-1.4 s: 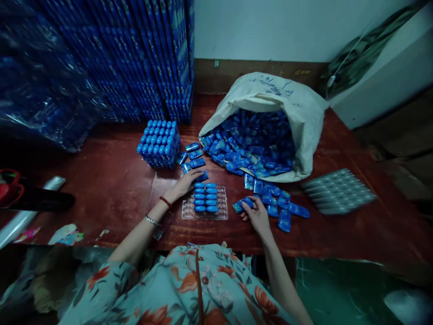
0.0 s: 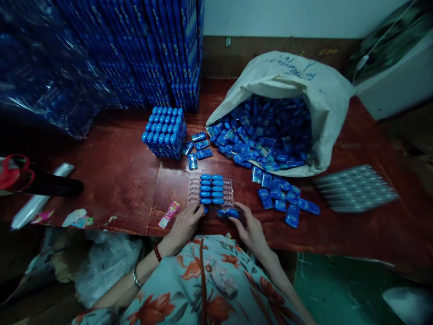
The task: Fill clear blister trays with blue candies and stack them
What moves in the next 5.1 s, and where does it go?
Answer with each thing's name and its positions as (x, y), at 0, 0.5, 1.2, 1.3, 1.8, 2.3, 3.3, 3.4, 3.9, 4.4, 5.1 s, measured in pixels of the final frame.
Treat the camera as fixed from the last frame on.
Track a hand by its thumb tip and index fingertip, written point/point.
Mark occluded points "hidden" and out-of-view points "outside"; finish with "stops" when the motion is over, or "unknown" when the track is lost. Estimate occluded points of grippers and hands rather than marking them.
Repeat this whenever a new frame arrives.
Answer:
blue candy: (228, 213) (217, 208) stops
blue candy: (192, 162) (192, 162) (193, 161) (192, 162) (186, 170) (179, 182) (197, 177) stops
blue candy: (204, 153) (204, 153) (200, 155) (202, 155) (242, 178) (243, 178) (230, 180) stops
blue candy: hidden hidden hidden hidden hidden (187, 148) (187, 148) (189, 151) (197, 164) (188, 165) (193, 184)
blue candy: hidden hidden hidden hidden hidden hidden hidden hidden (236, 168) (244, 168) (231, 188)
left hand: (199, 212)/(207, 209) (201, 212)/(207, 209) (196, 164)/(193, 151) (196, 166)/(192, 156) (188, 168)/(188, 161) (177, 182)/(176, 180) (195, 167)/(201, 165) (194, 154)/(197, 148) (195, 166)/(197, 161) (190, 167)/(192, 158) (189, 187)/(193, 184)
right hand: (232, 216)/(231, 203) (221, 212)/(210, 206) (203, 157)/(197, 149) (202, 158)/(198, 151) (244, 175)/(243, 167) (247, 181)/(246, 177) (232, 180)/(228, 176) (240, 167)/(237, 162) (243, 172)/(239, 159) (243, 174)/(245, 163) (238, 191)/(231, 187)

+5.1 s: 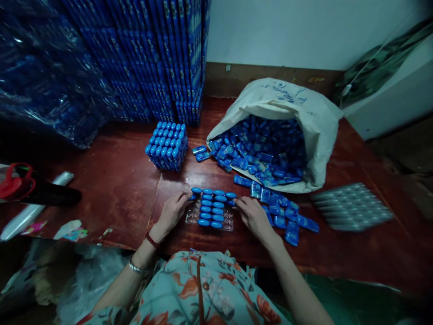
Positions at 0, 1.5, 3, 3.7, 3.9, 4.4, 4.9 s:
blue candy: (193, 198) (201, 204) stops
blue candy: (203, 156) (202, 166) (198, 202) hidden hidden hidden (199, 215)
blue candy: hidden (247, 198) (236, 214) stops
bunch of blue candies: (283, 213) (283, 213) (283, 213) (270, 210) (262, 208) (250, 197) (225, 179)
left hand: (189, 200)/(193, 197) (200, 168)/(201, 163) (193, 205)/(201, 203) (197, 205)/(202, 199) (196, 204)/(199, 196) (199, 200)/(197, 190) (195, 205)/(193, 194)
right hand: (237, 206)/(231, 202) (247, 203)/(243, 191) (265, 219)/(274, 204) (270, 205)/(276, 198) (264, 205)/(267, 198) (257, 195)/(258, 188) (236, 178)/(229, 171)

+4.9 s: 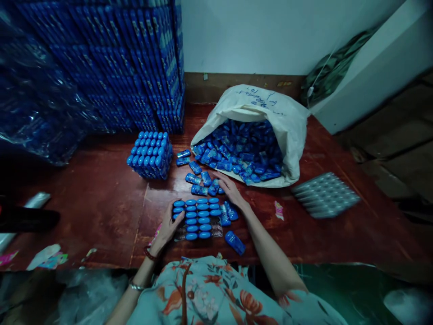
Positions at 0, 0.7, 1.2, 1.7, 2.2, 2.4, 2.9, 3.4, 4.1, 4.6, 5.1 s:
bunch of blue candies: (206, 182) (194, 181) (194, 181) (194, 181) (194, 181) (194, 181) (194, 181) (194, 181) hidden hidden hidden
blue candy: hidden (199, 191) (199, 191) (197, 190) (162, 217) (175, 223) (186, 224) stops
blue candy: hidden hidden (210, 187) (210, 186) (245, 208) (230, 221) (228, 223) stops
blue candy: hidden hidden hidden hidden hidden hidden (191, 180) (191, 180) (192, 179) (160, 220) (186, 229)
blue candy: hidden hidden hidden hidden hidden hidden (209, 187) (209, 187) (209, 187) (254, 233) (228, 235)
left hand: (183, 212)/(180, 200) (183, 212)/(181, 201) (193, 211)/(191, 200) (200, 193)/(192, 188) (159, 220)/(158, 212) (173, 226)/(171, 222) (179, 230)/(187, 224) (187, 231)/(196, 224) (195, 180)/(189, 173) (159, 221)/(155, 218) (181, 235)/(189, 229)
right hand: (220, 180)/(213, 174) (221, 203)/(220, 185) (213, 182)/(209, 177) (204, 176)/(194, 171) (247, 206)/(247, 198) (236, 224)/(235, 219) (236, 226)/(228, 227) (229, 229)/(220, 225) (207, 189)/(213, 184) (256, 232)/(253, 224) (237, 241)/(224, 234)

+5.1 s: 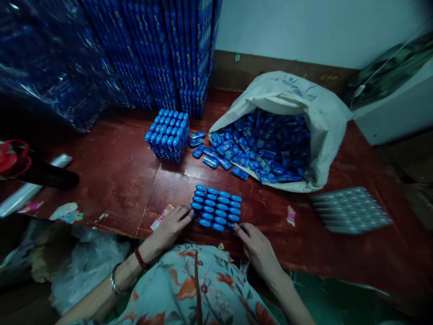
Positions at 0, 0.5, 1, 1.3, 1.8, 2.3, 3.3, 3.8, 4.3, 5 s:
clear blister tray: (215, 209) (215, 209) (215, 209) (215, 209) (215, 209) (215, 209) (215, 209) (215, 208) (205, 197) (161, 125)
blue candy: hidden (225, 162) (225, 162) (225, 160) (200, 169) (179, 216) (192, 217) hidden hidden hidden
blue candy: (240, 173) (240, 173) (240, 173) (237, 167) (254, 232) (232, 233) (230, 231) hidden hidden hidden
left hand: (187, 218)/(196, 213) (189, 222)/(199, 218) (194, 193)/(204, 190) (222, 166)/(231, 164) (198, 174)/(201, 168) (171, 221)/(174, 215) (188, 228)/(197, 225) (199, 195)/(195, 183) (173, 199)/(173, 179) (148, 152)/(130, 144)
right hand: (243, 234)/(230, 225) (238, 233)/(230, 218) (252, 192)/(247, 183) (237, 173)/(232, 168) (258, 230)/(258, 221) (244, 241)/(230, 234) (230, 240)/(222, 230) (230, 206)/(237, 189) (226, 181)/(231, 168) (208, 91)/(196, 98)

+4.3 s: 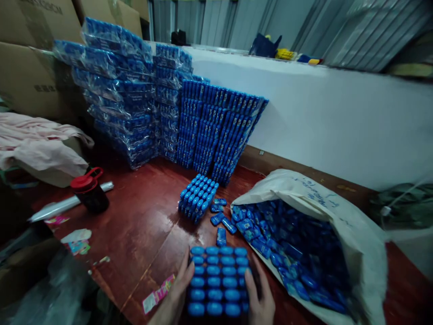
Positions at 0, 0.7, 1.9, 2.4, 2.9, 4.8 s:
clear blister tray: (218, 283) (200, 183) stops
heap of blue candies: (294, 248) (294, 248) hidden hidden (275, 250) (269, 255)
left hand: (189, 270)/(195, 244) (183, 207)/(171, 195) unknown
right hand: (249, 271)/(253, 255) (244, 177)/(231, 176) unknown

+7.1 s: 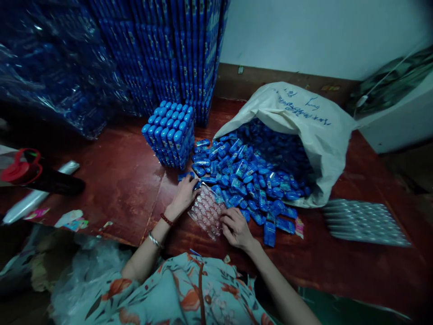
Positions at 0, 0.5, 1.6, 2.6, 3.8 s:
clear blister tray: (208, 211) (203, 219) (205, 229) stops
blue candy: (196, 184) (180, 195) (205, 206) (201, 208) (201, 208)
blue candy: hidden (217, 197) (215, 212) stops
blue candy: (185, 177) (185, 177) (185, 177) (184, 179) (201, 212)
left hand: (198, 190)/(198, 181) (184, 193)/(181, 187) (197, 208)/(205, 207) (190, 179)/(193, 172) (196, 220)/(203, 218)
right hand: (224, 227)/(220, 227) (222, 215)/(217, 213) (228, 223)/(216, 212) (229, 205)/(225, 191) (236, 208)/(233, 200)

